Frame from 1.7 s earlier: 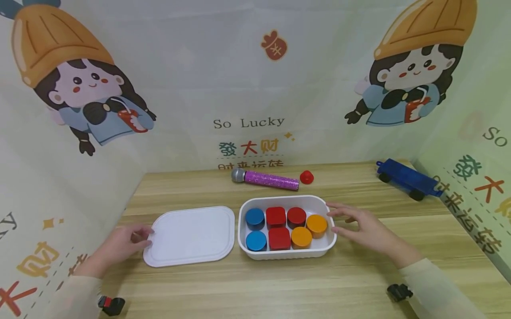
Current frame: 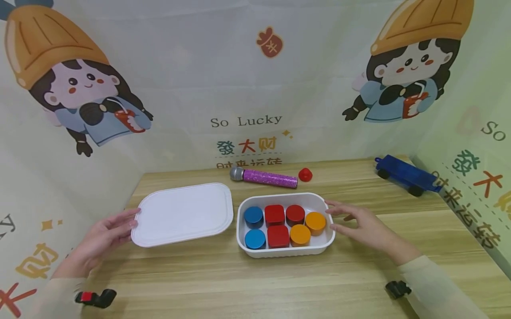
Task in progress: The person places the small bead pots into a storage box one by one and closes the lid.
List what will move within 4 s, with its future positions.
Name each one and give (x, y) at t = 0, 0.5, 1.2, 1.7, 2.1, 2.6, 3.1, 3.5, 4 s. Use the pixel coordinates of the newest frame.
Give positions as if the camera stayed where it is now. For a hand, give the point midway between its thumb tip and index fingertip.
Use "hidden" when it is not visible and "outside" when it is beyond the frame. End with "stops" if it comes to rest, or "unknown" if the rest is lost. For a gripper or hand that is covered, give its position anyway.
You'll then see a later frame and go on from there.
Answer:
white plastic box lid: (183, 214) (220, 208) (260, 214) (273, 218) (279, 215) (279, 203) (283, 213) (285, 218) (285, 220)
left hand: (143, 213) (176, 205) (210, 207) (220, 209) (221, 209) (222, 208) (229, 204) (234, 210) (235, 213)
right hand: (316, 215) (316, 215) (315, 212) (314, 211) (320, 208) (325, 206) (322, 202) (317, 208) (317, 210)

